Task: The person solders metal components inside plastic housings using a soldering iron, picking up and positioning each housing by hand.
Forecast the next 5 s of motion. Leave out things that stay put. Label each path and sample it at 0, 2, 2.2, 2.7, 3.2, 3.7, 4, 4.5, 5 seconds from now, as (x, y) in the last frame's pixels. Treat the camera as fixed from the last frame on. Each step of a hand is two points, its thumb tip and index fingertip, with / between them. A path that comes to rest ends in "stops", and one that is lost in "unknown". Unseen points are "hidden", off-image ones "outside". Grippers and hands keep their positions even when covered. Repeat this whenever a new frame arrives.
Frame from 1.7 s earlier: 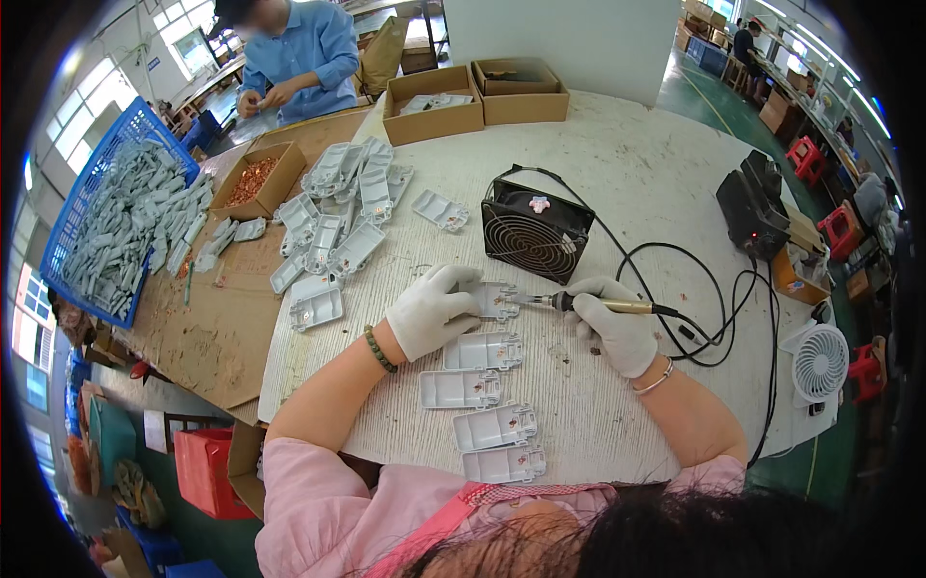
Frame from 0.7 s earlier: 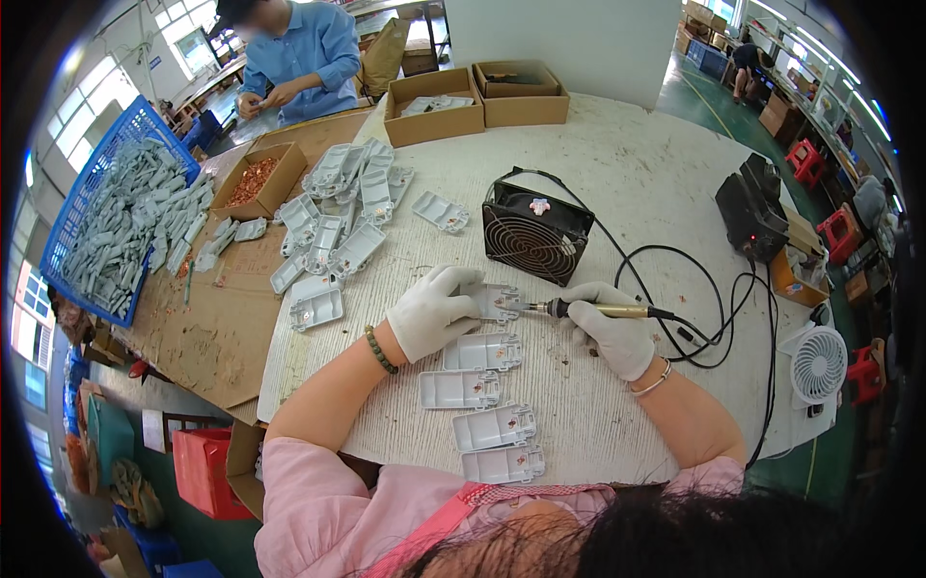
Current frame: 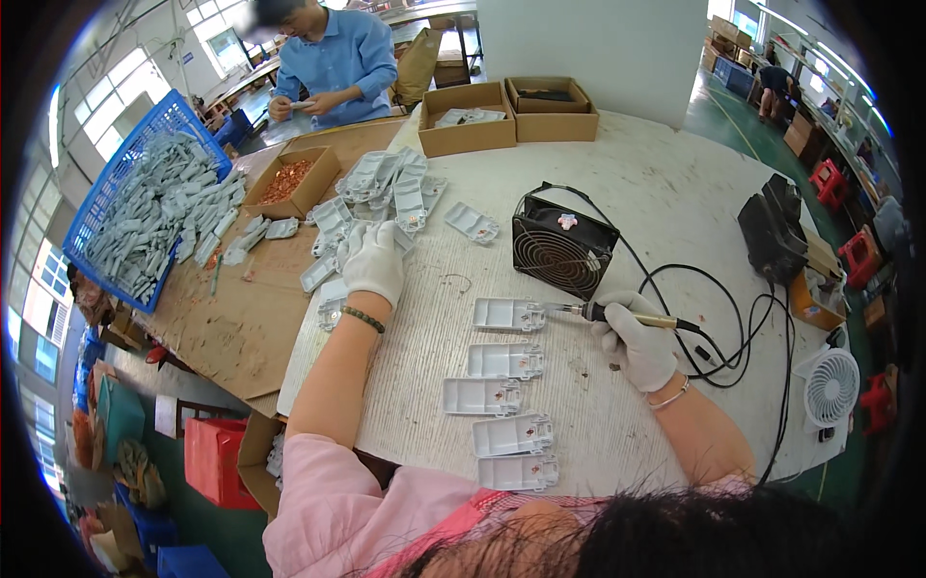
grey plastic housing: (388, 249) (518, 319) (517, 317) (513, 327) stops
grey plastic housing: hidden (401, 251) (401, 251) (401, 251) (399, 258) (403, 262) (414, 266) (435, 271) (501, 317)
left hand: (391, 247)/(391, 224) (492, 307)/(475, 300) (491, 304)/(475, 298) (470, 289)/(464, 274) (440, 272)/(422, 272) (436, 272)/(423, 258) (439, 274)/(427, 260) (428, 260)/(420, 237) (478, 299)/(461, 295)
right hand: (612, 309)/(602, 308) (598, 326)/(590, 322) (597, 326)/(588, 320) (620, 310)/(610, 310) (616, 305)/(608, 304) stops

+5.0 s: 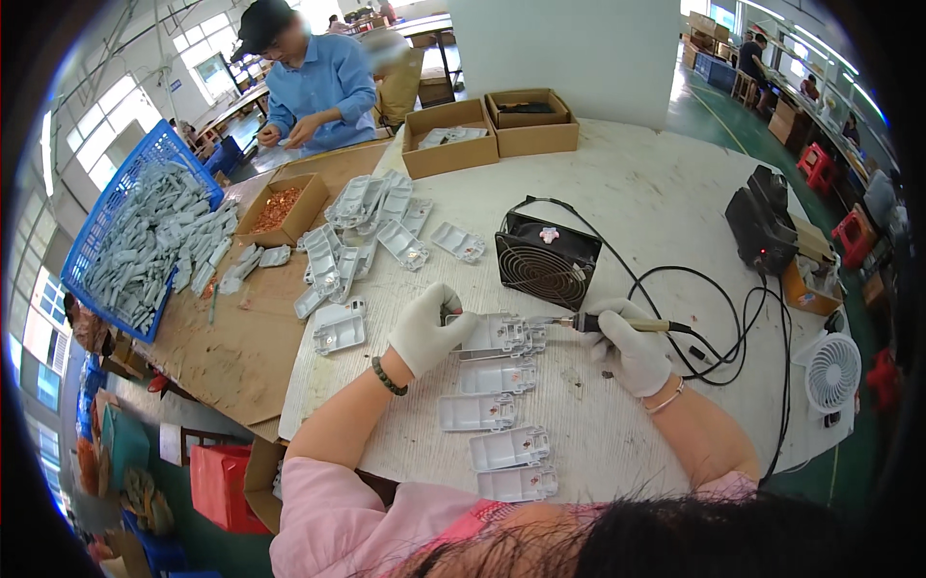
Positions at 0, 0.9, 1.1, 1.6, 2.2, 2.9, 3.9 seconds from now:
grey plastic housing: (492, 332) (496, 334) (496, 334) (494, 334) (472, 395) stops
grey plastic housing: (402, 246) (402, 246) (402, 246) (402, 246) (402, 246) (418, 261) (472, 309)
right hand: (606, 316)/(594, 314) (593, 329)/(583, 325) (592, 331)/(583, 325) (590, 335)/(579, 331) (607, 315)/(595, 313) stops

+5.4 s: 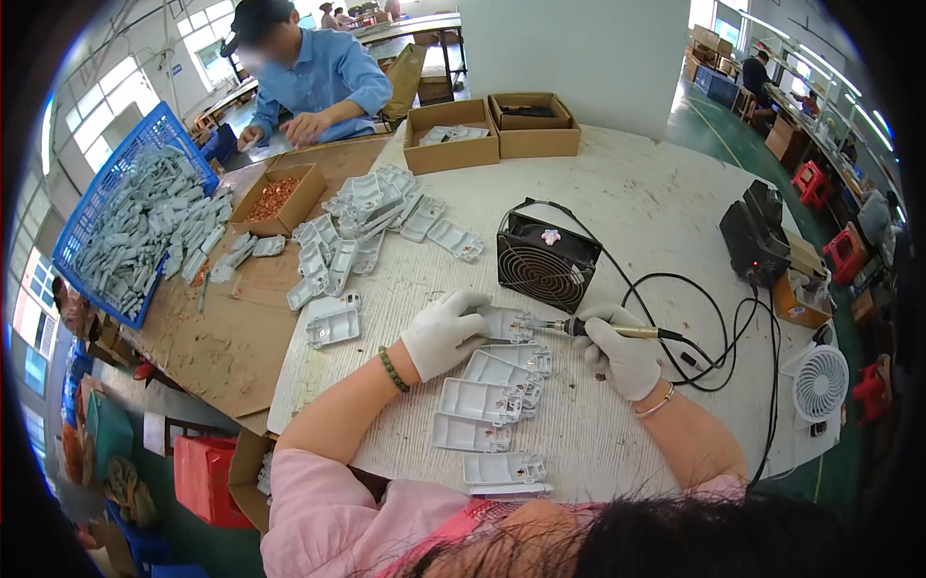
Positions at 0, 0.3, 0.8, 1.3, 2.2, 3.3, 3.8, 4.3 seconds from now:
soldering iron: (600, 329) (599, 330) (598, 333) (605, 328) (626, 317) stops
grey plastic housing: (472, 433) (472, 433) (472, 433) (472, 433) (437, 453) hidden hidden hidden
grey plastic housing: (480, 400) (480, 400) (480, 400) (480, 400) (443, 423) hidden hidden hidden
grey plastic housing: (501, 324) (500, 324) (499, 325) (498, 327) (504, 376) stops
right hand: (593, 324)/(585, 321) (591, 325)/(583, 322) (590, 327)/(582, 325) (599, 322)/(589, 322) (620, 304)/(613, 310) stops

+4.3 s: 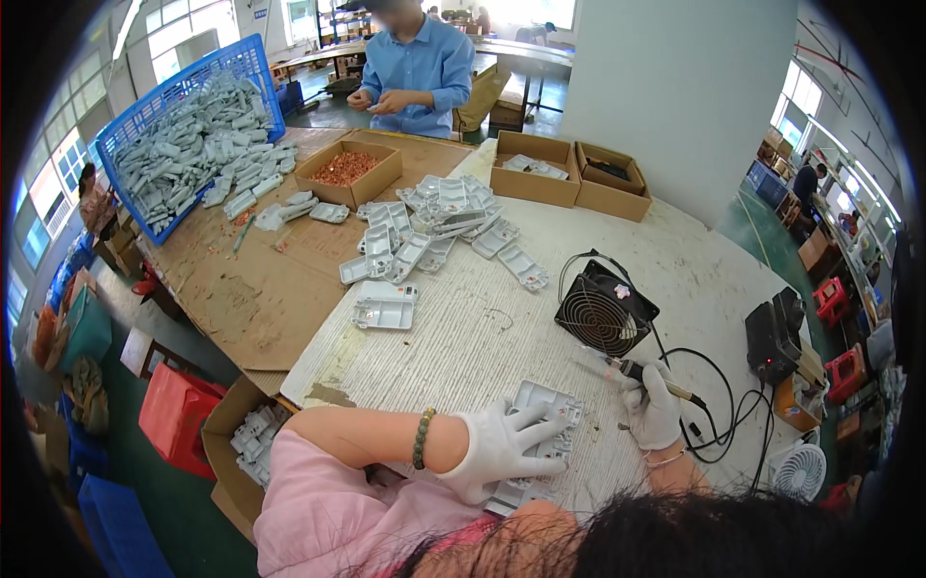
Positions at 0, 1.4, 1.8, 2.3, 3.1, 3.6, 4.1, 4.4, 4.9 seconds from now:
soldering iron: (653, 380) (644, 373) (641, 376) (645, 371) (649, 379) (642, 373) stops
grey plastic housing: hidden (543, 513) (548, 491) (426, 437) hidden hidden hidden hidden hidden
grey plastic housing: (548, 405) (554, 395) (547, 394) (379, 359) hidden hidden hidden hidden hidden
left hand: (482, 488)/(562, 464) (508, 500)/(568, 450) (521, 477)/(569, 431) (400, 438)/(412, 380) (395, 293)/(389, 248) (481, 213)/(483, 183) (494, 228)/(498, 211) (469, 223)/(469, 213) (443, 239)/(456, 225)
right hand: (650, 368)/(641, 368) (640, 364)/(628, 361) (638, 365)/(628, 365) (639, 360)/(630, 360) (636, 367)/(622, 373) (622, 359)/(613, 359) (618, 360)/(608, 360) stops

